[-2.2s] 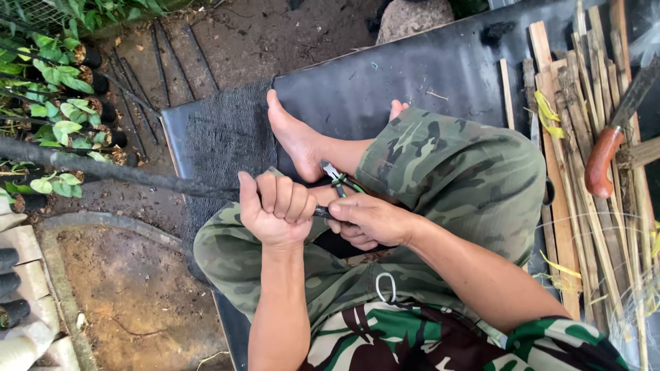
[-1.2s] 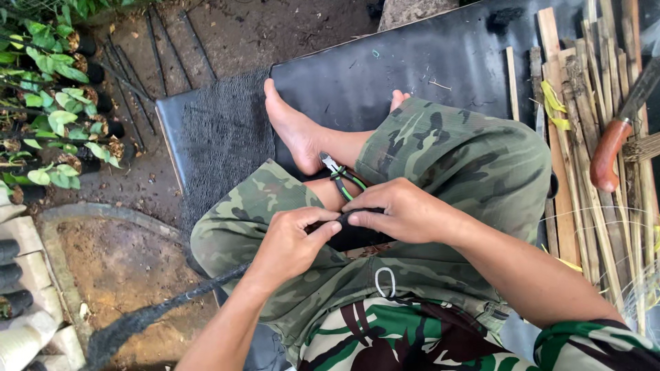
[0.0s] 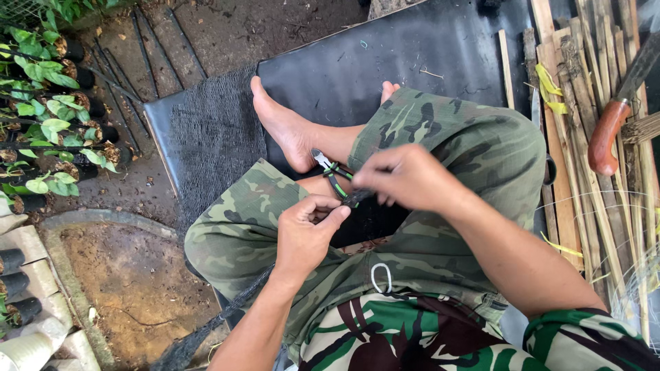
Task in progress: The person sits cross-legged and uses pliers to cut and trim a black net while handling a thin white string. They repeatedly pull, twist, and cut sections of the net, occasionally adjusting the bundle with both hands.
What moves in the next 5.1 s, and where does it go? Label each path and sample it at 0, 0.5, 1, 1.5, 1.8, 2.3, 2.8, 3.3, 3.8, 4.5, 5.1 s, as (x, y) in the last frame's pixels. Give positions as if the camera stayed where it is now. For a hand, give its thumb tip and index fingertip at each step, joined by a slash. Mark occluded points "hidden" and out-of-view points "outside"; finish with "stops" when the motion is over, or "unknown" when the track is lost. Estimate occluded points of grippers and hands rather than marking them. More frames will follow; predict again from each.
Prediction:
rolled black net bundle: (253, 289) (325, 211) (338, 194) (338, 199) (338, 199) (351, 197) (347, 189) (337, 193) (347, 196) (351, 195) (355, 197)
coil of thin white wire: (629, 278) (629, 278) (629, 278) (629, 278) (629, 278) (629, 278) (616, 249) (486, 224) (473, 230) (478, 227) (481, 220)
left hand: (346, 209)/(342, 207) (345, 210)/(342, 199) (328, 211)/(324, 202) (329, 214)/(325, 205) (329, 212)/(324, 204) (340, 211)/(336, 204) (332, 205)/(330, 203) (322, 213)/(318, 204) (331, 216)/(330, 207) (334, 216)/(328, 203) (339, 219)/(338, 209)
right hand: (357, 178)/(356, 183) (351, 198)/(351, 198) (609, 158)/(607, 152) (482, 264)/(493, 256) (482, 286)/(485, 265) (494, 315)/(493, 309) (502, 287)/(489, 268) (368, 207)/(358, 197) (353, 209)/(346, 201) (348, 202)/(340, 208) (354, 205)/(349, 208)

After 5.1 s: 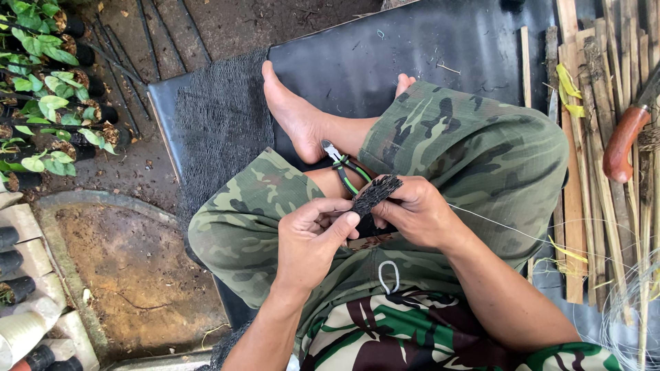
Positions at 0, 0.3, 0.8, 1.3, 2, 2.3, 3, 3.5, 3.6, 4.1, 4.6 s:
rolled black net bundle: (371, 196) (370, 187) (367, 181) (366, 178) (363, 175) (361, 176) (353, 174) (351, 174) (345, 165) (344, 166) (337, 154)
green and black pliers: (343, 165) (343, 165) (343, 165) (343, 165) (343, 165) (343, 165) (343, 165) (343, 165) (343, 165) (336, 159) (367, 223)
coil of thin white wire: (510, 229) (507, 222) (508, 220) (509, 217) (509, 216) (510, 219) (506, 220) (506, 219) (505, 217) (482, 214) (473, 209)
left hand: (354, 218)/(353, 208) (354, 210)/(348, 199) (353, 202)/(349, 189) (354, 198)/(355, 193) (351, 196)/(350, 191) (350, 194)/(349, 196) (347, 191)/(349, 186) (347, 189)/(346, 185) (340, 182)/(344, 176) (339, 185)/(342, 182) (332, 171)/(335, 168)
right hand: (370, 204)/(364, 207) (361, 214)/(362, 198) (366, 204)/(367, 199) (367, 202)/(369, 199) (364, 199)/(369, 197) (362, 199)/(365, 200) (361, 195)/(364, 191) (362, 191)/(366, 187) (371, 196)/(376, 180) (347, 196)/(349, 178) (376, 261)/(371, 253)

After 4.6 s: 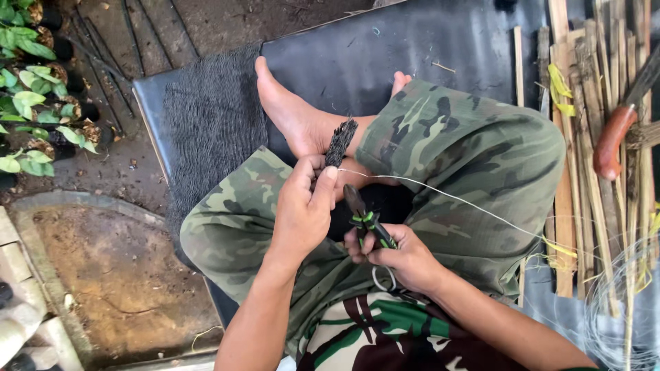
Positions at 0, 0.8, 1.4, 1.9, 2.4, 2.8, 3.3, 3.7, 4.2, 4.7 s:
rolled black net bundle: (337, 149) (345, 146) (343, 147) (343, 145) (350, 147) (335, 146) (320, 242) (324, 240) stops
green and black pliers: (366, 221) (368, 208) (367, 206) (367, 203) (373, 198) (380, 194) (378, 180) (377, 180) (380, 181) (383, 179)
coil of thin white wire: (474, 206) (480, 201) (478, 200) (476, 198) (478, 197) (616, 290) stops
left hand: (332, 167)/(334, 164) (341, 165)/(339, 162) (340, 164)/(338, 164) (340, 163)/(338, 162) (347, 162)/(346, 163) (333, 162)/(337, 165) (338, 167)/(345, 175) (340, 168)/(350, 174) (343, 168)/(355, 174) (344, 167)/(356, 173)
right hand: (374, 259)/(370, 250) (367, 240)/(357, 221) (362, 234)/(357, 221) (360, 227)/(363, 210) (362, 213)/(361, 217) (372, 210)/(372, 202) (377, 194)/(391, 153) (379, 191)/(388, 157) (377, 190)/(389, 158) (384, 189)/(393, 157)

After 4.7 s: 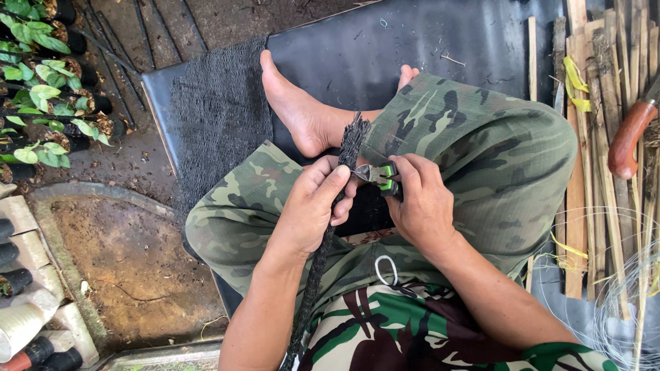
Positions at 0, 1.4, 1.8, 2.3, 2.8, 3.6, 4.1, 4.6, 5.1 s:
rolled black net bundle: (326, 239) (344, 179) (347, 183) (336, 180) (313, 250) (310, 252) (313, 254) (313, 254) (334, 173)
green and black pliers: (385, 177) (377, 206) (380, 209) (383, 194) (382, 207) (378, 192) (370, 187) (370, 190) (369, 211)
left hand: (344, 166)/(356, 172) (338, 191)/(331, 186) (343, 200)/(341, 200) (336, 190)/(338, 195) (336, 182)/(340, 187) (337, 180)/(341, 181) (337, 176)/(336, 184) (336, 176)/(338, 182) (334, 184)/(336, 177)
right hand: (386, 187)/(394, 156) (389, 230)/(389, 180) (396, 228)/(392, 188) (406, 201)/(395, 165) (370, 223)/(376, 201) (377, 206)/(384, 175) (369, 199)/(379, 169) (369, 201)/(378, 182) (354, 230)/(369, 233)

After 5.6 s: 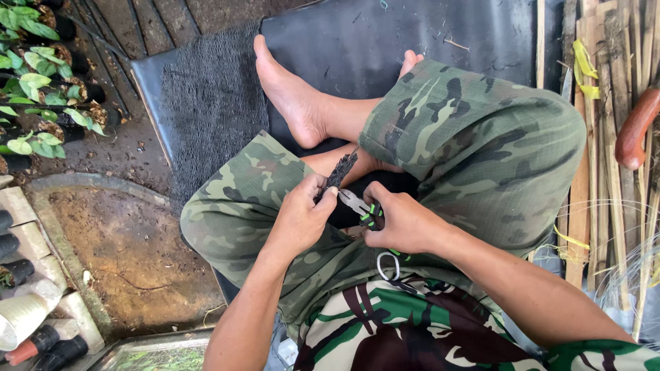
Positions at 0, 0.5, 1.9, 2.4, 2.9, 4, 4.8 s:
rolled black net bundle: (337, 175) (342, 177) (351, 179) (349, 177) (346, 175) (351, 176) (353, 174)
green and black pliers: (369, 214) (371, 216) (384, 211) (377, 225) (374, 223) (375, 228) (381, 217)
left hand: (333, 190)/(330, 192) (340, 191)/(334, 193) (344, 196)/(343, 200) (342, 193)/(340, 199) (337, 193)/(339, 196) stops
right hand: (368, 238)/(371, 205) (368, 234)/(378, 203) (377, 235)/(371, 220) (366, 246)/(368, 218) (378, 233)/(367, 215) (389, 233)/(372, 247) (381, 239)/(381, 201)

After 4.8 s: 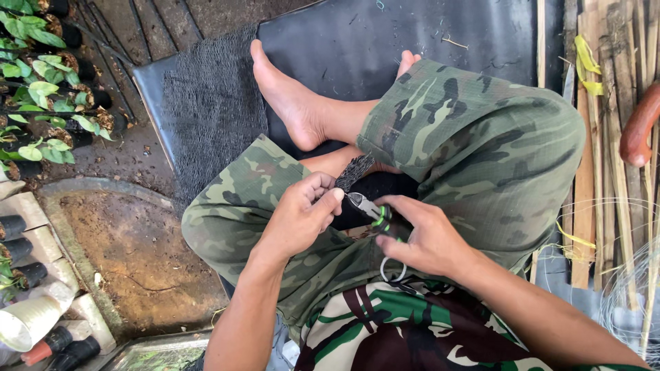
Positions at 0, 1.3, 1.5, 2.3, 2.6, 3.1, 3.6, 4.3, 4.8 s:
rolled black net bundle: (352, 174) (352, 175) (354, 173) (355, 177) (305, 143) (320, 161) (320, 165) (308, 194) (326, 224)
green and black pliers: (381, 217) (382, 210) (379, 214) (384, 221) (409, 214) (399, 204) (396, 206) (397, 203) (390, 189)
left hand: (340, 192)/(342, 195) (341, 191)/(341, 192) (340, 191)/(341, 193) (339, 189)/(340, 198) (293, 164)/(297, 175) (326, 177)/(326, 175) (330, 181)/(325, 178) (309, 170)/(315, 153) (333, 183)/(338, 166)
right hand: (380, 240)/(380, 201) (387, 231)/(390, 191) (389, 236)/(383, 206) (385, 256)/(390, 246) (395, 244)/(401, 229) (387, 231)/(386, 220) (386, 232)/(386, 222) (384, 233)/(382, 214) (377, 209)/(391, 182)

